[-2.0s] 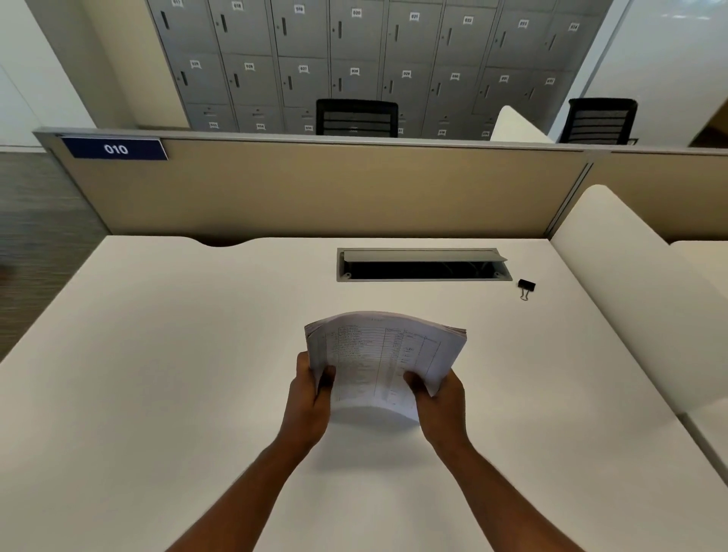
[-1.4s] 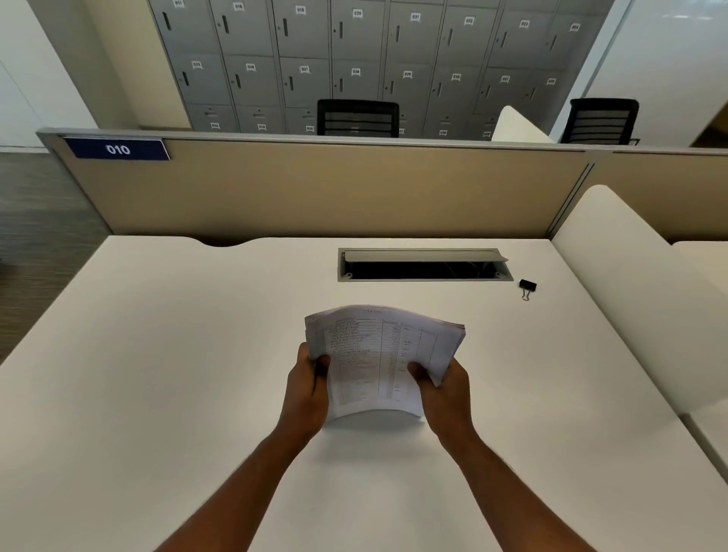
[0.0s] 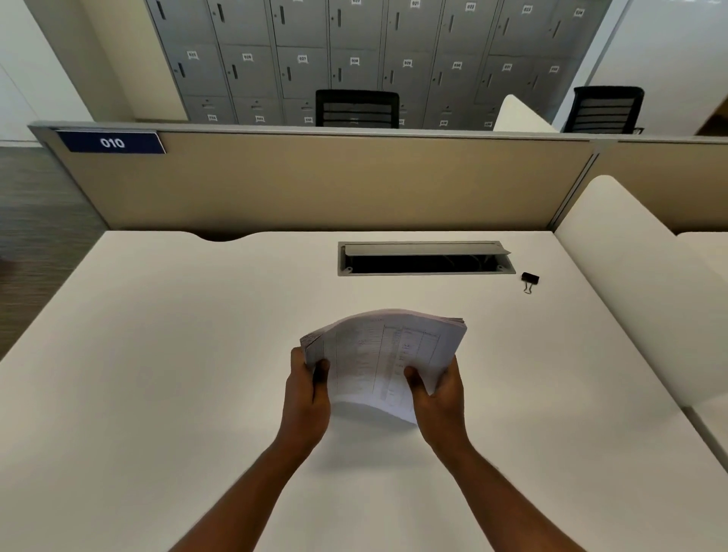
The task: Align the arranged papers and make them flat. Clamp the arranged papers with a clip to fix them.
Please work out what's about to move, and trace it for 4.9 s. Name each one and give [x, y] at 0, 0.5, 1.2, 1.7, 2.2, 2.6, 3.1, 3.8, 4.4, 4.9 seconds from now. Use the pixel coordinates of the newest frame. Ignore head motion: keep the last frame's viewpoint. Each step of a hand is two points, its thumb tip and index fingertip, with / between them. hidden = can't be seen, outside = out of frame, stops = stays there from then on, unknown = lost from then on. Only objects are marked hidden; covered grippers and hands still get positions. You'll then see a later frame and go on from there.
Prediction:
stack of printed papers: [375, 362] [376, 361] [374, 400] [374, 412] [367, 425] [365, 428] [362, 430] [361, 422] stops
left hand: [322, 363]/[325, 347] [322, 364]/[326, 362] [340, 382]/[344, 371] [341, 397]/[334, 393] [340, 408]/[326, 411] [321, 403]/[318, 416] [322, 397]/[320, 416] [433, 334]/[408, 313] [458, 331]/[445, 305] [458, 331]/[444, 306]
right hand: [407, 370]/[424, 345] [409, 369]/[415, 353] [413, 385]/[411, 370] [414, 400]/[413, 389] [406, 411]/[410, 411] [412, 400]/[430, 411] [412, 402]/[428, 409] [505, 326]/[505, 324] [518, 281]/[541, 284] [519, 277]/[533, 284]

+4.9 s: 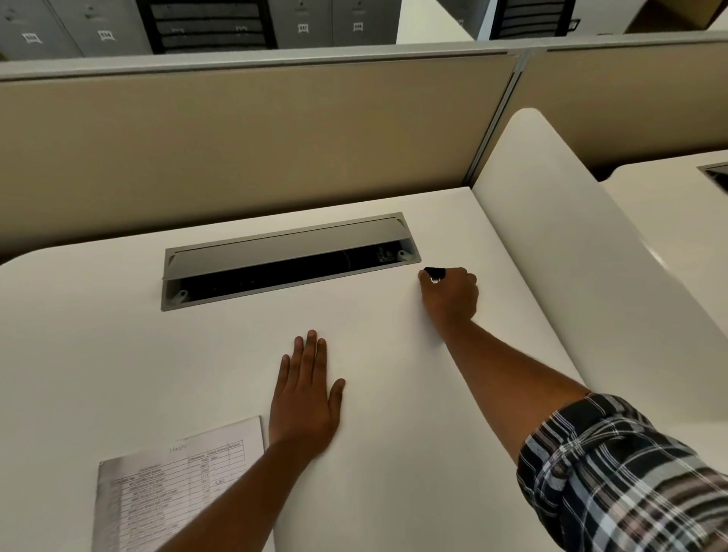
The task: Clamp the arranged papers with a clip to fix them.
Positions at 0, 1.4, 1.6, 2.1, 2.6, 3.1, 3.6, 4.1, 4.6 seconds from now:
stack of printed papers: [182, 510] [182, 510] [182, 510] [182, 510] [182, 510] [182, 510] [182, 510] [182, 510] [214, 549]
black binder clip: [435, 274] outside outside outside outside outside outside [280, 544] outside
left hand: [336, 379]/[317, 342] outside outside outside outside outside outside outside outside
right hand: [423, 271]/[443, 276] outside outside outside outside outside [307, 531]/[302, 520] [315, 492]/[313, 469] outside

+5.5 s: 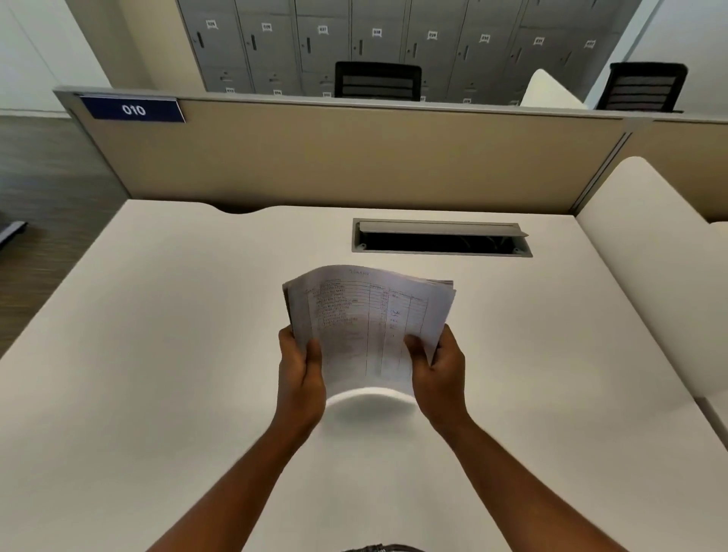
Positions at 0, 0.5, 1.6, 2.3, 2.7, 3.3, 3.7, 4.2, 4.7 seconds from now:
stack of printed papers: [369, 332] [367, 349] [363, 370] [337, 401] [345, 408] [351, 417] [351, 417] stops
black binder clip: [454, 364] [454, 364] [454, 364] [454, 364] [451, 362] [399, 324] [384, 317] [373, 321] [376, 325]
left hand: [313, 338]/[312, 329] [311, 341]/[317, 323] [319, 351]/[325, 341] [312, 364]/[301, 368] [323, 369]/[312, 372] [333, 375]/[325, 376] stops
right hand: [411, 335]/[415, 325] [403, 348]/[422, 331] [398, 362]/[404, 345] [464, 354]/[470, 350] [458, 355]/[461, 374] [406, 326]/[405, 308] [393, 315]/[394, 306] [381, 316]/[381, 304] [379, 324]/[376, 299]

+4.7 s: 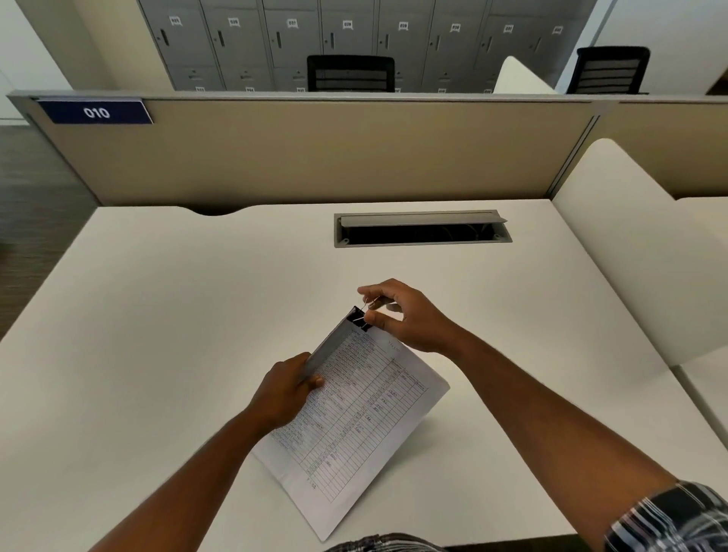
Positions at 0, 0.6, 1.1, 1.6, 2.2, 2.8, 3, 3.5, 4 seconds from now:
stack of printed papers: [347, 414] [346, 372] [357, 321] [350, 329] [311, 283] [288, 251] [288, 250] [288, 248] [290, 240]
black binder clip: [361, 318] [316, 280] [282, 282] [284, 276] [267, 215] [253, 195] [255, 193] [254, 191] [258, 186]
left hand: [325, 371]/[317, 374] [315, 350]/[312, 346] [310, 335]/[311, 324] [298, 374]/[304, 359] [252, 307]/[267, 304] [240, 265]/[251, 268] [240, 262]/[245, 260] [242, 264]/[247, 264] [244, 258]/[242, 262]
right hand: [364, 316]/[360, 292] [412, 325]/[393, 334] [400, 322]/[403, 309] [391, 369]/[389, 348] [343, 317]/[345, 307] [315, 276]/[320, 272] [317, 266]/[320, 267] [333, 264]/[330, 268] [331, 257]/[329, 263]

